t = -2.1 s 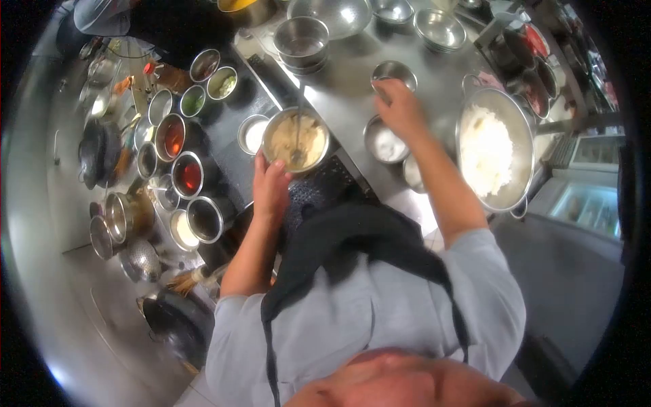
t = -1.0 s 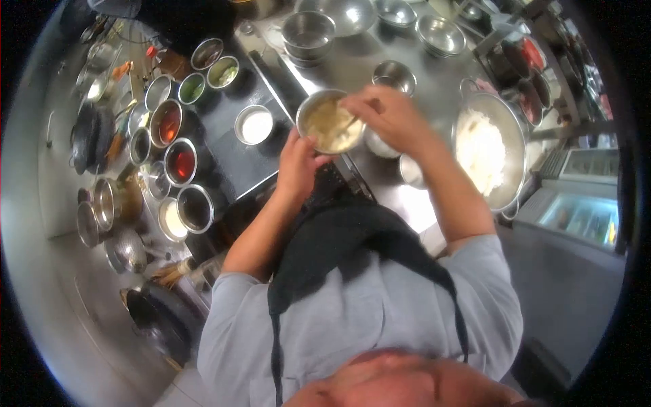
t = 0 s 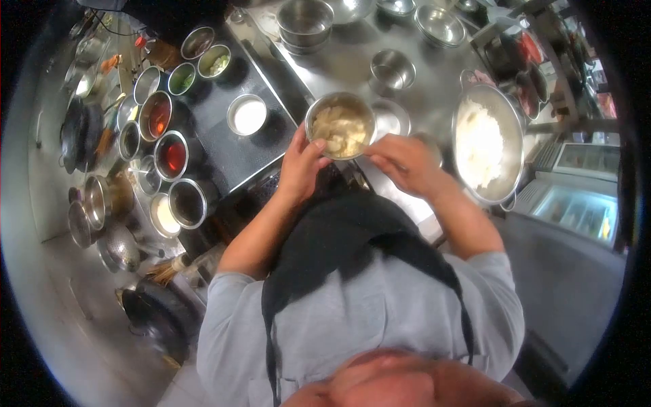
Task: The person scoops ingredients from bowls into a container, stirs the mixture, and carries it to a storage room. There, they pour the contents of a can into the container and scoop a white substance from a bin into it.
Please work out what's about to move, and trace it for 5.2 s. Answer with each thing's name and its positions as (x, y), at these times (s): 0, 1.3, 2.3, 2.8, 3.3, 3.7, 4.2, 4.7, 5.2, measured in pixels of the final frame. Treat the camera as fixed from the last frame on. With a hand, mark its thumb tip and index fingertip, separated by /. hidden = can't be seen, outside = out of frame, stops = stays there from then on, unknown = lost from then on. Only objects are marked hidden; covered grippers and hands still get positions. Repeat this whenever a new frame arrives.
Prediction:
steel mixing bowl: (340, 125) (337, 130) (346, 125) (347, 137) (327, 152) (384, 80) (393, 51) (398, 55) (405, 58)
metal spoon: (361, 149) (380, 136) (387, 156) (390, 195) (366, 210) (449, 116) (442, 81) (435, 78) (432, 82)
left hand: (323, 138)/(317, 117) (319, 145)/(313, 116) (331, 134)/(332, 114) (325, 149)/(339, 140) (304, 156)/(316, 137) (377, 93)/(363, 54) (388, 73)/(389, 34) (385, 73)/(404, 44) (382, 73)/(412, 53)
right hand: (372, 160)/(370, 152) (395, 140)/(390, 132) (404, 161)/(399, 152) (392, 210)/(391, 195) (372, 230)/(370, 217) (463, 138)/(456, 123) (447, 84)/(444, 75) (440, 86)/(438, 77) (441, 97)/(437, 86)

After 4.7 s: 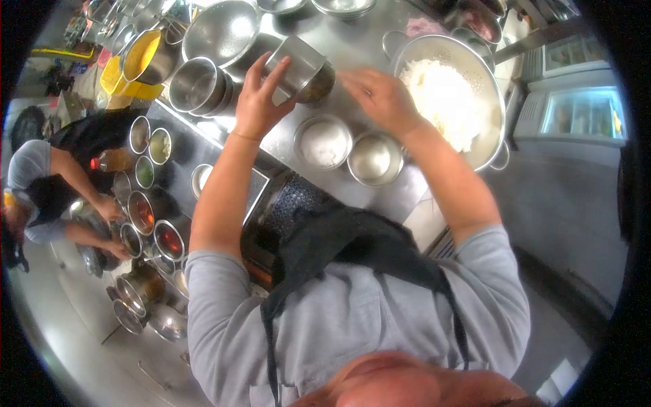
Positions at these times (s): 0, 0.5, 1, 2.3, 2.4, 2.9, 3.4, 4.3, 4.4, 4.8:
steel mixing bowl: (296, 65) (304, 66) (303, 67) (164, 91) (179, 83) (185, 86) stops
metal spoon: (339, 75) (338, 83) (337, 91) (301, 72) (310, 75) (323, 76) (321, 71) (331, 63) (331, 63) (275, 109)
left hand: (292, 94)/(289, 55) (288, 97)/(299, 62) (287, 97)/(306, 71) (144, 108)/(153, 101) (157, 89)/(161, 86) (192, 149)/(179, 136) (276, 244)/(284, 232) (256, 224)/(253, 220) (251, 224)/(248, 221) (236, 227)/(234, 222)
right hand: (349, 82)/(343, 72) (355, 95)/(347, 83) (352, 102)/(344, 90) (333, 74)/(322, 63) (335, 77)/(326, 65) (331, 75)/(328, 66) (333, 65)/(329, 62) (355, 53)/(347, 52) (354, 54)/(347, 51) (294, 92)/(290, 90)

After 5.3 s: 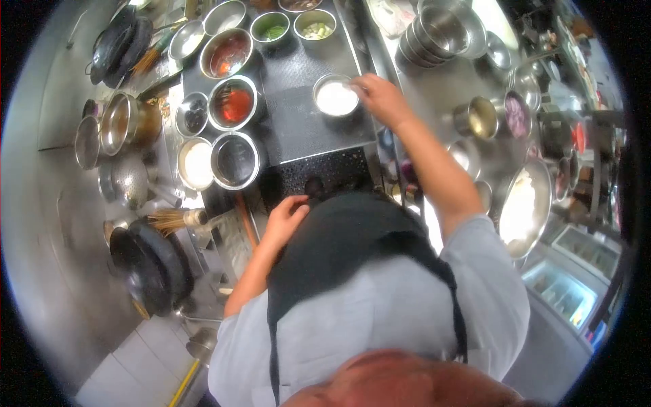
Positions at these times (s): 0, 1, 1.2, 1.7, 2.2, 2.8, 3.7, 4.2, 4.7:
steel bowl of chopped red onion: (516, 116) (517, 116) (513, 115) (513, 111) (514, 113) (527, 97) (297, 142) stops
left hand: (308, 206)/(306, 196) (374, 186)/(374, 176) (378, 192)/(375, 181) (371, 197)/(367, 187) (370, 205)/(368, 196) (364, 216)/(359, 204) (284, 225)/(287, 215) (305, 218)/(318, 203) (424, 245)/(434, 229)
right hand: (356, 83)/(355, 79) (538, 121)/(537, 122) (531, 124)/(529, 125) (527, 115)/(527, 116) (533, 125)/(531, 125) (540, 104)/(540, 108) (322, 137)/(329, 142) (380, 193)/(379, 186) (458, 235)/(460, 224)

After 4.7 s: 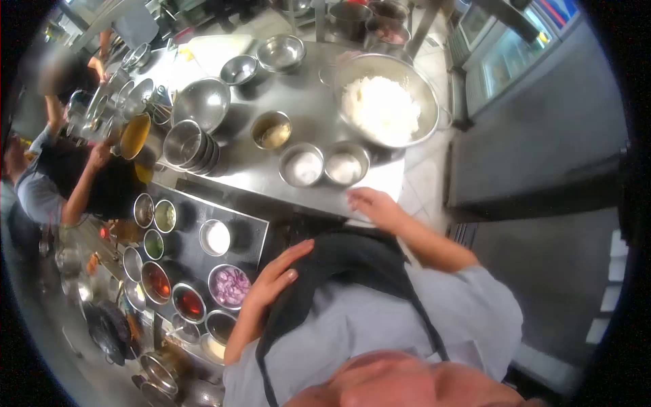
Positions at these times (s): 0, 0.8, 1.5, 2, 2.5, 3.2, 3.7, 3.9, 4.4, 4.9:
metal spoon: (209, 232) (209, 232) (209, 232) (204, 231) (200, 230) (199, 225) stops
steel bowl of white powder: (302, 165) (302, 165) (302, 165) (296, 162) (284, 157) (284, 157) (284, 157) (275, 157) (258, 160) (257, 158)
steel bowl of off-white granules: (346, 164) (346, 164) (346, 164) (346, 164) (346, 164) (346, 164) (330, 149) (318, 147) (294, 139) (292, 136)
left hand: (297, 272)/(307, 246) (272, 349)/(299, 325) (273, 252)/(269, 244) (277, 173)/(268, 168) (219, 239)/(206, 237) (220, 233)/(197, 219) (258, 183)/(255, 180) (260, 169)/(251, 164) (240, 173)/(235, 170) (275, 229)/(284, 224)
right hand: (356, 203)/(349, 195) (309, 283)/(289, 282) (376, 175)/(378, 165) (360, 153)/(358, 153) (310, 201)/(307, 197) (333, 193)/(327, 189) (346, 151)/(351, 148) (335, 146)/(340, 141) (308, 120)/(309, 115) (319, 127)/(313, 122)

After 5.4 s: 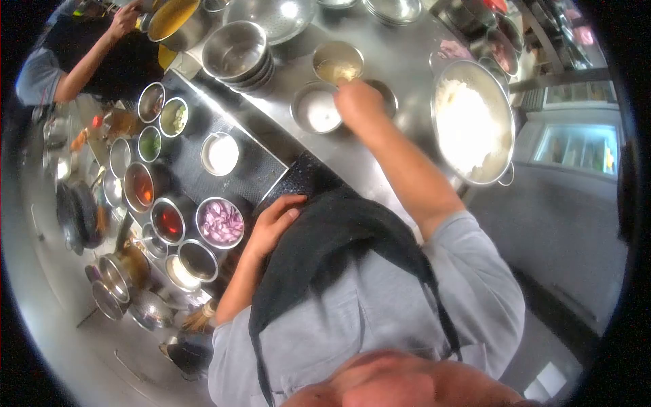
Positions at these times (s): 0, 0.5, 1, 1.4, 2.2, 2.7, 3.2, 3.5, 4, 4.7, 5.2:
small deep steel container: (338, 63) (339, 62) (357, 83) (394, 133) (389, 131) (401, 161) (463, 250) (488, 255) (537, 184) (563, 126) (562, 72)
steel bowl of white powder: (316, 108) (321, 108) (336, 133) (364, 176) (367, 180) (376, 209) (429, 275) (463, 277) (526, 211) (558, 139) (563, 85)
steel bowl of off-white granules: (382, 99) (382, 94) (394, 121) (415, 175) (419, 167) (425, 199) (460, 282) (485, 281) (540, 208) (565, 146) (569, 87)
left hand: (297, 209)/(303, 199) (282, 218)/(286, 204) (281, 211)/(287, 199) (313, 230)/(316, 213) (318, 223)/(318, 211) (305, 227)/(308, 217) (371, 266)/(375, 252) (449, 267)/(449, 258) (534, 252)/(531, 244) (574, 135)/(565, 134) (565, 77)/(558, 76)
right hand: (342, 89)/(343, 83) (343, 87)/(343, 87) (362, 114)/(358, 110) (390, 166)/(390, 159) (394, 166)/(391, 159) (401, 196)/(401, 190) (449, 273)/(453, 268) (480, 273)/(480, 270) (536, 207)/(535, 202) (563, 138)/(563, 135) (565, 83)/(565, 81)

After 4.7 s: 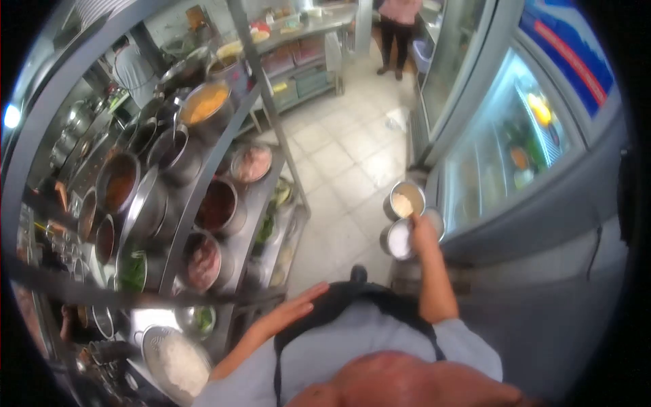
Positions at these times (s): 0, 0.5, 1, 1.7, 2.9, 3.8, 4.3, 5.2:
small deep steel container: (407, 200) (375, 99) (349, 62) (236, 51) (124, 114) (87, 140) (81, 139) (62, 159)
steel bowl of white powder: (399, 240) (381, 125) (360, 76) (248, 41) (134, 107) (92, 134) (83, 137) (61, 158)
steel bowl of off-white granules: (432, 224) (400, 104) (368, 58) (259, 49) (128, 103) (89, 130) (82, 131) (62, 152)
left hand: (307, 310)/(324, 294) (327, 146)/(333, 147) (312, 71)/(314, 74) (249, 122)/(247, 127) (147, 184)/(149, 191) (98, 187)/(99, 190) (77, 169)/(78, 172) (75, 215)/(76, 216)
right hand: (413, 223)/(412, 217) (387, 111)/(385, 108) (361, 66)/(358, 65) (254, 46)/(248, 48) (131, 106)/(128, 109) (90, 133)/(90, 135) (83, 135)/(82, 137) (62, 156)/(62, 157)

